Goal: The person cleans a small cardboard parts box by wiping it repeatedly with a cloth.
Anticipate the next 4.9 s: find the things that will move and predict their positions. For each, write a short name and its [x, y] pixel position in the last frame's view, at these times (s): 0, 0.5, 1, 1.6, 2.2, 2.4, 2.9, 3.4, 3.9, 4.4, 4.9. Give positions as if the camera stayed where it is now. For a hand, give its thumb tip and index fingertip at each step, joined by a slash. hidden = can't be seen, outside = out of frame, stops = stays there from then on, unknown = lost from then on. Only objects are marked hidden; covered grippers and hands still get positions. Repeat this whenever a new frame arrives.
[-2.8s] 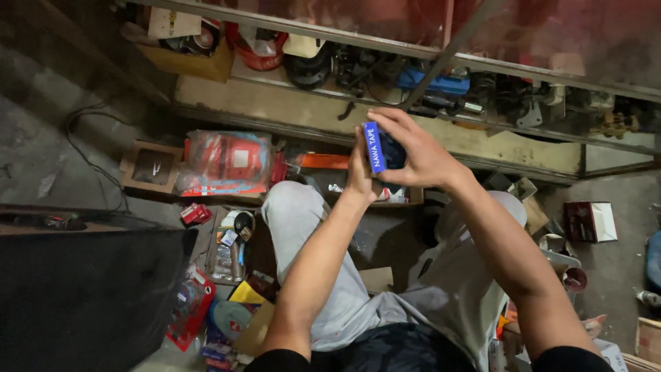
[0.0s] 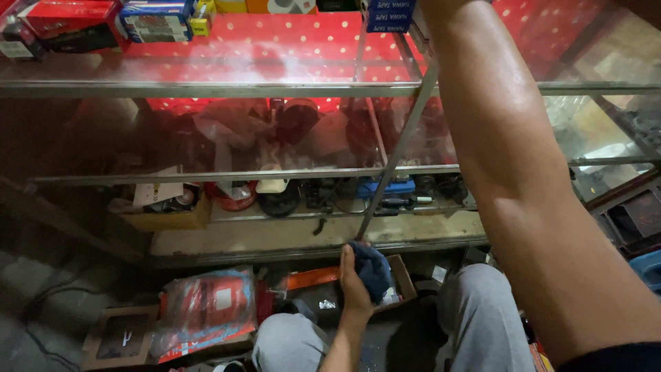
dark blue cloth: [372, 271] [373, 272] [373, 266] [370, 264] [426, 246] [481, 247] [500, 240] [471, 251] [460, 246] [453, 245] [411, 255]
small red, white and blue parts box: hidden hidden hidden hidden [376, 287] [376, 287] [376, 287] [376, 287] [362, 290] [376, 279] [427, 265]
left hand: [344, 248]/[364, 246] [348, 249]/[365, 249] [346, 242]/[367, 248] [339, 254]/[353, 245] [327, 251]/[339, 242] [330, 257]/[332, 256] [350, 283]/[346, 280] [346, 302]/[346, 294] [343, 309]/[341, 296] [350, 305]/[345, 295] [325, 256]/[353, 247]

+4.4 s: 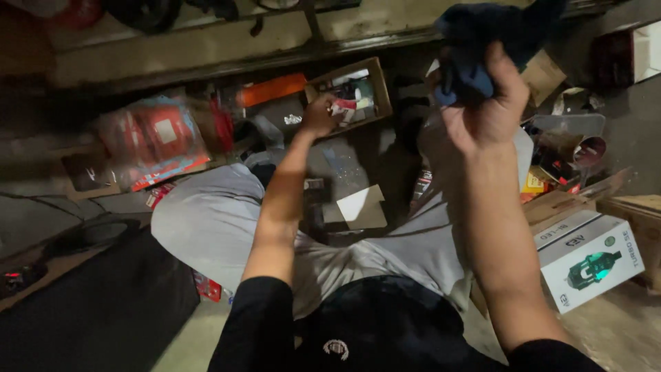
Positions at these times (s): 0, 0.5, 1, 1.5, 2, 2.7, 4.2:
dark blue cloth: [485, 46] [398, 71] [316, 108] [291, 158] [334, 96] [337, 110] [329, 114]
small red, white and blue parts box: [342, 107] [296, 196] [303, 335] [246, 303] [215, 342] outside outside
left hand: [344, 115]/[338, 103] [268, 70]/[316, 52] [265, 103]/[306, 87] [258, 109]/[298, 102] [288, 121]/[303, 93] [309, 145]/[310, 111] [315, 153]/[305, 127]
right hand: [500, 51]/[477, 46] [388, 89]/[395, 38] [313, 132]/[310, 90] [297, 159]/[286, 127] [322, 106]/[332, 64] [332, 122]/[325, 88] [323, 127]/[323, 97]

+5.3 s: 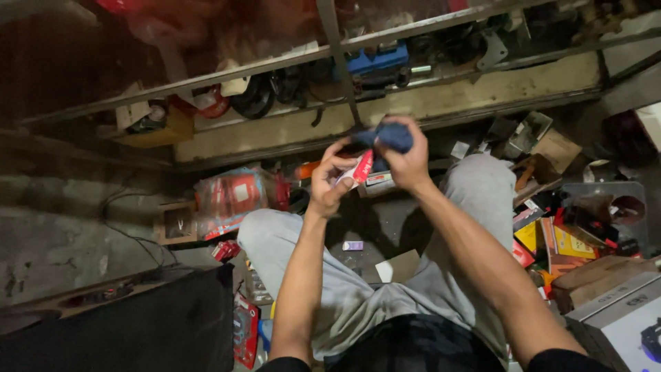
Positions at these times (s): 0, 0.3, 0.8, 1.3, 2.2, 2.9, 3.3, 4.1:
dark blue cloth: [388, 139] [395, 139] [358, 150] [357, 161] [359, 157] [363, 158] [353, 170] [362, 160]
small red, white and blue parts box: [356, 168] [353, 162] [346, 166] [340, 156] [343, 164] [339, 163] [338, 161] [324, 157]
left hand: [350, 181]/[354, 161] [341, 156]/[349, 138] [328, 153]/[353, 140] [329, 156]/[350, 145] [329, 158]/[339, 139] [322, 160]/[333, 140] [322, 158]/[335, 141] [310, 155]/[321, 135]
right hand: [377, 144]/[383, 124] [379, 147]/[392, 121] [357, 164]/[357, 132] [346, 169]/[344, 156] [352, 153]/[353, 139] [350, 158]/[351, 147] [342, 168]/[341, 153] [353, 151]/[354, 141]

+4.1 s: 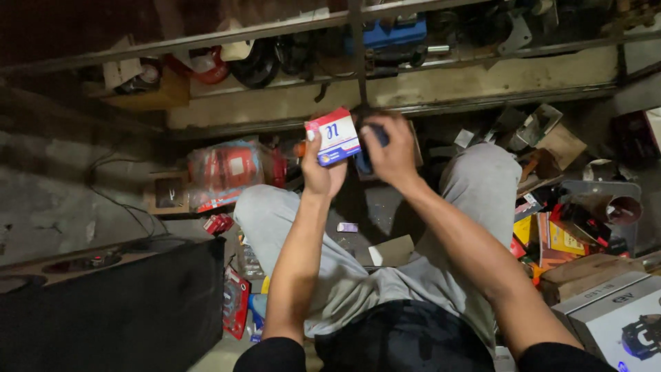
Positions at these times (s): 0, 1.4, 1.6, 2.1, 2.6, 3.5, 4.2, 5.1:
dark blue cloth: [372, 143] [364, 155] [381, 134] [387, 131] [384, 145] [371, 149] [399, 135] [361, 153]
small red, white and blue parts box: [333, 136] [332, 135] [351, 134] [359, 149] [358, 153] [352, 137] [368, 151] [341, 133]
left hand: [318, 133]/[331, 113] [322, 132]/[327, 121] [336, 137]/[337, 129] [344, 136]/[349, 117] [351, 146]/[350, 122] [346, 137]/[342, 112] [359, 147]/[358, 118] [333, 134]/[342, 127]
right hand: [364, 132]/[366, 122] [352, 169]/[351, 157] [366, 141]/[370, 127] [373, 137]/[375, 126] [378, 129]/[379, 124] [368, 149]/[371, 134] [402, 116]/[402, 113] [351, 166]/[354, 154]

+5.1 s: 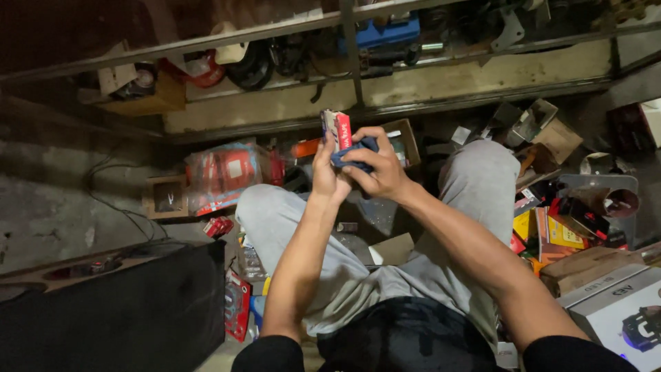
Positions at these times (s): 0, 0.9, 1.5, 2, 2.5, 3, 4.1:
dark blue cloth: [356, 155] [354, 154] [358, 151] [367, 147] [356, 153] [362, 147] [367, 135]
small red, white and blue parts box: [337, 135] [352, 136] [350, 142] [355, 145] [347, 143] [345, 145] [337, 142]
left hand: [329, 136]/[337, 130] [329, 138]/[353, 119] [329, 140]/[348, 121] [341, 144]/[357, 125] [324, 140]/[344, 121] [318, 141]/[337, 121] [308, 140]/[330, 117]
right hand: [347, 168]/[349, 156] [350, 156]/[355, 147] [356, 143]/[363, 135] [360, 141]/[368, 133] [349, 155]/[352, 145] [350, 148]/[355, 139] [359, 131]/[363, 124]

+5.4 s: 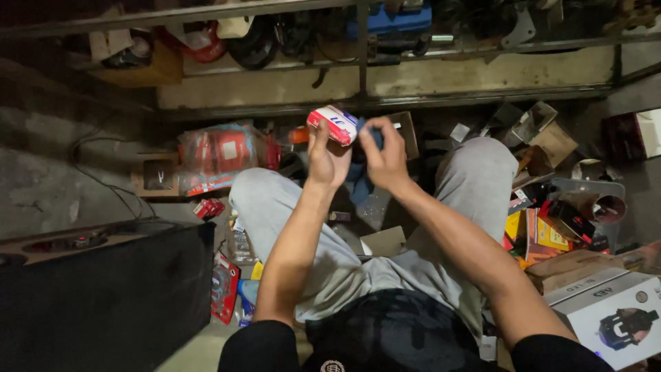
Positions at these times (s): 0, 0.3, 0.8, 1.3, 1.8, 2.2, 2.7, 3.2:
dark blue cloth: [366, 160] [365, 160] [378, 152] [371, 166] [382, 162] [375, 158] [373, 150] [372, 141]
small red, white and blue parts box: [334, 124] [340, 124] [359, 139] [348, 126] [355, 139] [344, 129] [355, 139] [351, 141]
left hand: [319, 122]/[325, 112] [336, 128]/[324, 113] [365, 142]/[351, 112] [367, 146]/[337, 105] [373, 160]/[346, 106] [340, 133]/[337, 103] [328, 129]/[359, 109] [332, 130]/[358, 105]
right hand: [362, 134]/[366, 129] [359, 145]/[363, 139] [373, 131]/[380, 122] [372, 142]/[373, 133] [377, 128]/[380, 119] [368, 132]/[373, 123] [367, 149]/[362, 138] [367, 140]/[380, 114]

